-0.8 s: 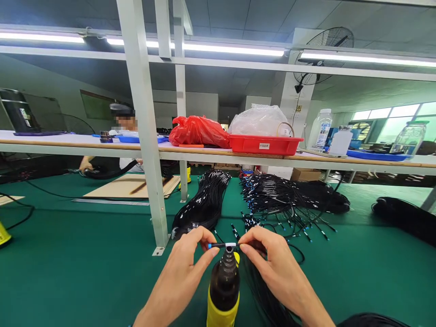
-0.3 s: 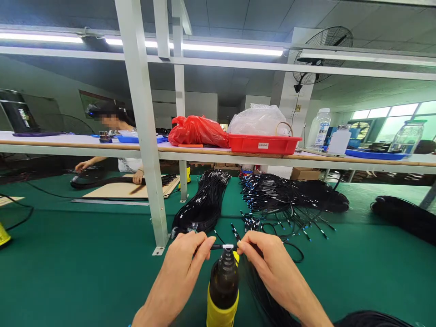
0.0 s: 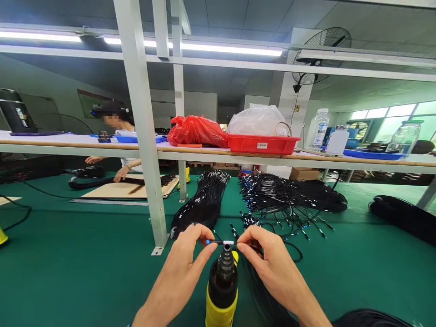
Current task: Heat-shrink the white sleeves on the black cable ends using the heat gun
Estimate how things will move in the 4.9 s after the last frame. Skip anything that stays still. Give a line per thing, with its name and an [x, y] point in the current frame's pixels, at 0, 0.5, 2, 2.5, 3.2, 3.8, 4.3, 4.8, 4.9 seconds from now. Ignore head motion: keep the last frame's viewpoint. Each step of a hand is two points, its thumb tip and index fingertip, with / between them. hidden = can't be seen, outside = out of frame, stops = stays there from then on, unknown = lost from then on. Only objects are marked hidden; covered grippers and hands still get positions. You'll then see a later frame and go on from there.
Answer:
black cable with white sleeve and blue tip: [228, 243] [226, 242] outside hidden hidden hidden hidden hidden hidden
black cable with white sleeve and blue tip: hidden hidden hidden [270, 246] [232, 278] [230, 247] [227, 244] stops
left hand: [215, 240]/[213, 248] [213, 236]/[210, 248] outside unknown
right hand: [241, 242]/[241, 254] [238, 241]/[241, 257] [265, 259]/[264, 250] [273, 249]/[268, 249] [245, 274]/[249, 289] [237, 242]/[247, 257] [236, 242]/[244, 254] [237, 242]/[244, 253] [238, 242]/[241, 254]

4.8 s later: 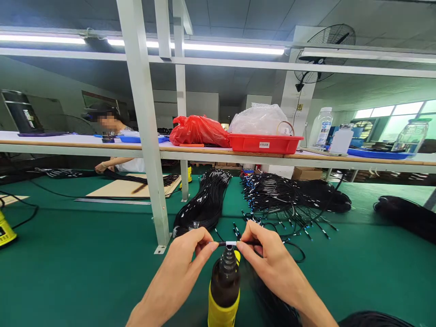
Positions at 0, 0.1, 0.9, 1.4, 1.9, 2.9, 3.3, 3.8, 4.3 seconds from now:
left hand: [217, 239]/[211, 257] [217, 241]/[211, 255] [217, 239]/[214, 251] [218, 238]/[214, 256] [214, 237]/[207, 260] [218, 238]/[214, 247] [215, 236]/[210, 262] [214, 238]/[206, 263] [209, 238]/[207, 250]
right hand: [239, 241]/[246, 252] [240, 241]/[243, 253] [241, 244]/[239, 252] [242, 245]/[241, 254] [241, 242]/[244, 258] [242, 240]/[241, 253] [242, 245]/[242, 260] [240, 244]/[242, 264] [244, 244]/[246, 255]

